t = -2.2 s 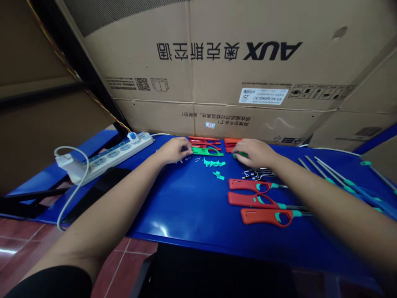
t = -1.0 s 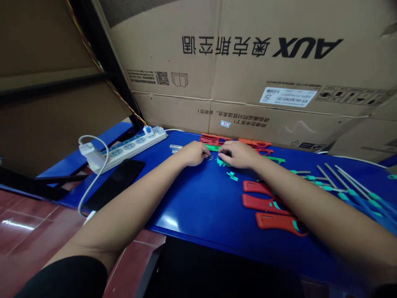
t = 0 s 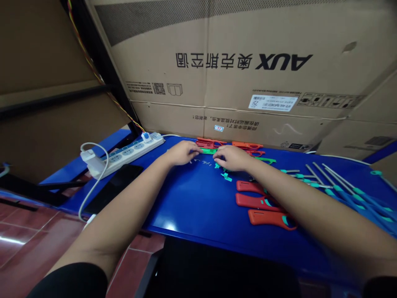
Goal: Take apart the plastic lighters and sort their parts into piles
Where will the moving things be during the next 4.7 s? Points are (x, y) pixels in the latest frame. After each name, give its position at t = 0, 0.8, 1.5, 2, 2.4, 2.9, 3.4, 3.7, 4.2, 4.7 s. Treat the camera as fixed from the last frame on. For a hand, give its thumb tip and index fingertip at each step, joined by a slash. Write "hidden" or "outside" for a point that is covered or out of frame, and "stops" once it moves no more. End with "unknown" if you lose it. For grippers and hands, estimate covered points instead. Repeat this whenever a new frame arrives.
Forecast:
left hand: (198, 154)/(204, 154) (195, 161)/(196, 162) (194, 159)/(197, 157) (197, 162)/(201, 162) (195, 162)/(200, 163) (194, 163)/(199, 164) (200, 163)/(203, 165) (200, 165)/(201, 164) (201, 166)/(197, 162) (259, 212)/(256, 200)
right hand: (215, 160)/(213, 161) (212, 164)/(212, 166) (212, 162)/(209, 163) (210, 164)/(209, 166) (210, 163)/(211, 167) (207, 164)/(205, 162) (206, 164)/(206, 166) (205, 164)/(204, 167) (231, 162)/(228, 161) (307, 223)/(295, 220)

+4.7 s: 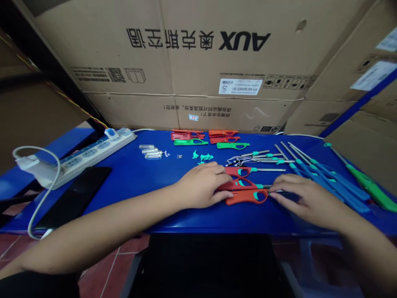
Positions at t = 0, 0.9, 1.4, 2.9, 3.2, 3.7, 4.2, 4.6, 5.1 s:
orange lighter: (247, 196) (231, 207) (216, 193) (197, 202) (205, 186) (209, 174) (208, 175) (210, 180) (208, 177)
left hand: (232, 194)/(230, 184) (221, 216)/(213, 207) (205, 200)/(202, 196) (194, 210)/(192, 207) (210, 197)/(203, 190) (201, 179)/(201, 171) (202, 177)/(203, 172) (204, 183)/(206, 176) (203, 184)/(207, 172)
right hand: (273, 197)/(265, 195) (247, 215)/(243, 217) (239, 203)/(236, 205) (234, 204)/(242, 203) (226, 194)/(226, 179) (215, 179)/(214, 172) (213, 177)/(217, 170) (216, 183)/(215, 177) (214, 181)/(211, 176)

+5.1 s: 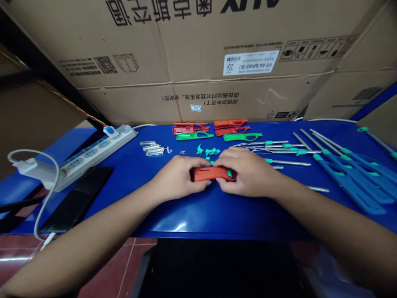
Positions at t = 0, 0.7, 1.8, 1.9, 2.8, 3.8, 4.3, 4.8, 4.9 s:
orange lighter: (214, 174) (215, 176) (215, 178) (216, 177) (221, 180) stops
orange lighter shell half: hidden hidden hidden hidden (223, 123) (235, 136) (235, 136) (230, 132) (230, 129)
left hand: (208, 183)/(212, 169) (204, 189)/(206, 174) (211, 187)/(211, 175) (209, 186)/(209, 175) (206, 193)/(204, 181) stops
right hand: (221, 180)/(217, 173) (225, 182)/(218, 174) (222, 185)/(211, 174) (222, 184)/(215, 178) (231, 125)/(229, 117) (253, 138)/(250, 140) (250, 140)/(248, 142) (245, 136)/(243, 139) (245, 129)/(242, 131)

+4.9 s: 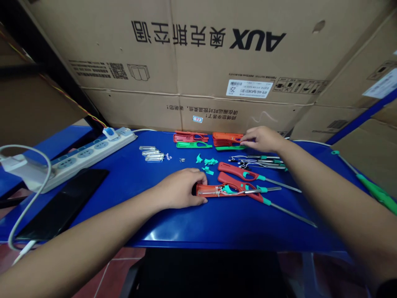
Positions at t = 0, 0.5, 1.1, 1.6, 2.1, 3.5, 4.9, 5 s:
orange lighter shell half: (228, 142) (223, 134) (229, 136) (230, 144) (229, 134) (226, 133) (222, 135) (222, 135)
right hand: (241, 143)/(239, 145) (234, 139)/(232, 139) (242, 140)/(241, 141) (242, 154)/(241, 154) (240, 143)/(239, 143) (235, 139)/(235, 139) (232, 146)/(232, 147) (232, 147)/(231, 148)

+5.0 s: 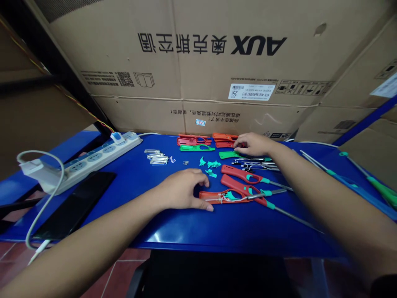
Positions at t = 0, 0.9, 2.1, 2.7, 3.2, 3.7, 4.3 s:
green lighter shell half: (197, 148) (200, 154) (197, 160) stops
red lighter shell half: (195, 142) (199, 147) (192, 154) (192, 154) (195, 153) stops
red lighter shell half: (192, 139) (192, 139) (199, 145) stops
left hand: (212, 209)/(209, 189) (195, 157)/(192, 146) (191, 140)/(192, 139) (182, 139)/(182, 140) (186, 159)/(186, 155) (183, 161)/(184, 155) (182, 156)/(181, 155)
right hand: (235, 150)/(234, 150) (236, 152)/(231, 151) (237, 150)/(232, 149) (236, 143)/(235, 140) (238, 139)/(237, 139) (236, 140)/(235, 141) (236, 142)/(236, 140)

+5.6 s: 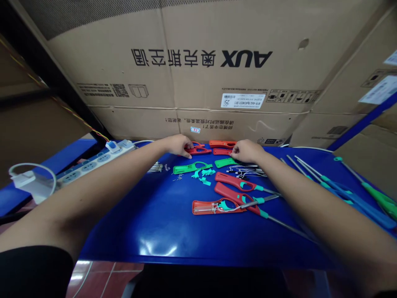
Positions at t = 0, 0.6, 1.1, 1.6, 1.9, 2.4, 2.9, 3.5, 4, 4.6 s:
green lighter shell half: (191, 168) (191, 168) (191, 168) (191, 168) (195, 166) (196, 158) (192, 153) (186, 157) stops
green lighter shell half: (228, 162) (228, 162) (228, 162) (228, 162) (228, 162) (228, 162) (228, 162) (228, 162) (220, 156) (223, 157)
red lighter shell half: (223, 151) (223, 151) (223, 152) (224, 152) (225, 152) (224, 154) (223, 160) (222, 160) (219, 151) (224, 151)
red lighter shell half: (197, 151) (194, 143) (194, 144) stops
red lighter shell half: (198, 147) (194, 141) (194, 142) (189, 142) stops
left hand: (190, 158)/(192, 151) (185, 149)/(186, 144) (185, 147)/(186, 140) (187, 161)/(185, 157) (184, 176)/(185, 166) (186, 163)/(185, 161) (184, 156)/(184, 154) (192, 190)/(191, 191) (184, 171)/(188, 170) (185, 163)/(185, 158)
right hand: (231, 155)/(234, 157) (234, 156)/(233, 157) (234, 155)/(235, 157) (235, 154)/(235, 156) (234, 153)/(236, 156) (235, 154)/(235, 156) (235, 164)/(237, 167) (235, 165)/(235, 166) (228, 156)/(229, 157) (234, 153)/(234, 154)

